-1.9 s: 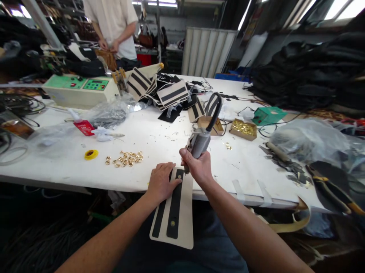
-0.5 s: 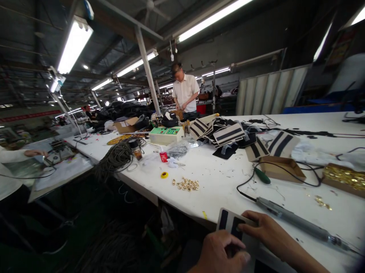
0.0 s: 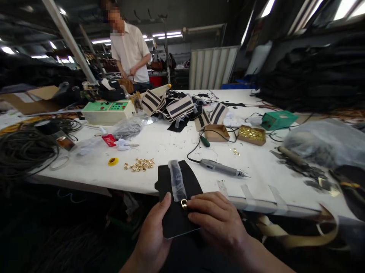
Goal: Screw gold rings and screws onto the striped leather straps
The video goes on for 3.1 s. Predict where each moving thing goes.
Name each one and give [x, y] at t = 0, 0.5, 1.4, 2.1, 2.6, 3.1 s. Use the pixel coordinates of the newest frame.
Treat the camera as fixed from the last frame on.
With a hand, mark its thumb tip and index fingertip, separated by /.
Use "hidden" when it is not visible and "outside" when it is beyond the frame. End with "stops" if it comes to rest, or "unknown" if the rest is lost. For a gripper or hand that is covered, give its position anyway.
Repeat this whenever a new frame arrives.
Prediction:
striped leather panel with gold rings: [179, 197] [180, 189] [183, 194] [186, 192] [185, 195] [188, 193]
left hand: [168, 193]/[178, 191] [179, 194]/[184, 191] [181, 192]/[187, 191] [183, 195]/[188, 190] [174, 179]/[177, 173] [183, 189]/[187, 183]
right hand: [195, 223]/[189, 218] [192, 206]/[188, 197] [194, 209]/[187, 208] [205, 201]/[205, 193] [208, 209]/[207, 207] [190, 185]/[187, 182]

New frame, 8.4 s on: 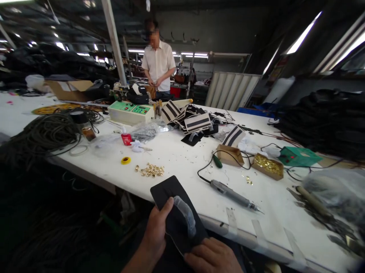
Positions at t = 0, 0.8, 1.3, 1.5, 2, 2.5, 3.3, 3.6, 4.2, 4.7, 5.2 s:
striped leather panel: [179, 216] [147, 227] [148, 221] [146, 219] [156, 220] [167, 229] [167, 232] [167, 229] [178, 230] [200, 243] [199, 231]
gold ring fitting: hidden hidden [160, 169] [163, 170] [158, 205] [170, 221] [170, 223] [171, 220] hidden hidden hidden
left hand: [171, 197]/[176, 195] [143, 214]/[149, 211] [143, 209]/[150, 207] [141, 207]/[148, 205] [151, 214]/[154, 207] [164, 230]/[167, 215] [165, 238]/[169, 218] [166, 238]/[170, 219] [185, 256]/[173, 211] [193, 211]/[182, 191] [200, 204]/[193, 190]
right hand: [193, 260]/[184, 257] [164, 176]/[163, 175] [162, 170]/[160, 170] [163, 170]/[163, 171] [161, 207]/[158, 205] [173, 226]/[168, 223] [174, 228]/[169, 225] [175, 223]/[172, 223] [176, 230]/[176, 222] [203, 216]/[201, 217] [206, 205]/[207, 210]

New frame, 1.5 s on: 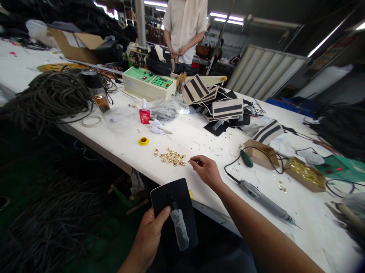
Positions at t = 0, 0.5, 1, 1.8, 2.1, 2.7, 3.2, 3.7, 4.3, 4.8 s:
striped leather panel: [175, 218] [193, 227] [219, 253] [219, 257] [217, 251] [229, 253] [251, 270] [243, 248] [232, 248] [230, 252]
gold ring fitting: [189, 162] [203, 216] [227, 247] [225, 247] [223, 241] hidden hidden hidden hidden hidden
left hand: [171, 205]/[174, 200] [189, 222]/[186, 208] [214, 253]/[208, 227] [216, 264]/[214, 233] [216, 263]/[216, 234] outside/[222, 227] [242, 227]/[220, 194] [242, 215]/[228, 193] [233, 210]/[227, 200] [224, 209]/[223, 198]
right hand: [191, 162]/[189, 162] [206, 219]/[203, 217] [230, 252]/[229, 253] [230, 254]/[225, 252] [228, 245]/[227, 248] [230, 256]/[227, 243] [258, 238]/[251, 236] [254, 219]/[251, 224] [239, 210]/[242, 217] [235, 210]/[241, 216]

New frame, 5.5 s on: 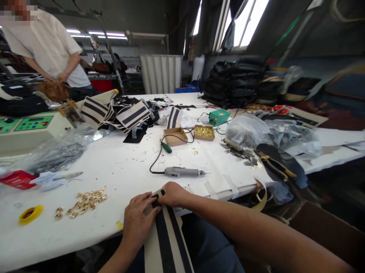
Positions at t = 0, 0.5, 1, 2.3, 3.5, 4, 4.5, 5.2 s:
striped leather panel: [165, 239] [165, 226] [164, 220] [165, 220] hidden hidden [163, 209] [163, 209]
right hand: [161, 201]/[164, 201] [192, 162]/[191, 162] [199, 154]/[198, 154] [204, 158]/[201, 155] [203, 155]/[200, 156] [200, 153]/[198, 155] stops

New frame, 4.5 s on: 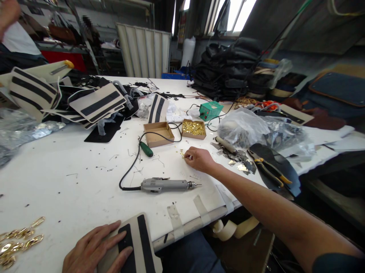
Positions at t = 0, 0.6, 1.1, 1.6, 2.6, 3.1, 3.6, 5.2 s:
right hand: [187, 158]/[185, 159] [185, 156]/[183, 157] [184, 157]/[183, 157] [189, 157]/[188, 159] [189, 159]/[188, 163] [187, 154]/[186, 154] [188, 154]/[187, 156] [225, 162]/[222, 163]

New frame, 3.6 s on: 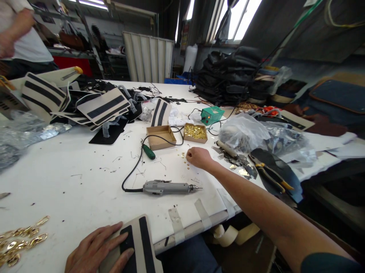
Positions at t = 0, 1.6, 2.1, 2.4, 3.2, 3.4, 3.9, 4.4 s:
right hand: [189, 157]/[189, 159] [226, 166]/[223, 167] [227, 175]/[225, 176] [215, 167]/[213, 169] [192, 160]/[194, 159] [192, 159]/[194, 159] [209, 162]/[209, 162] [210, 162]/[208, 164]

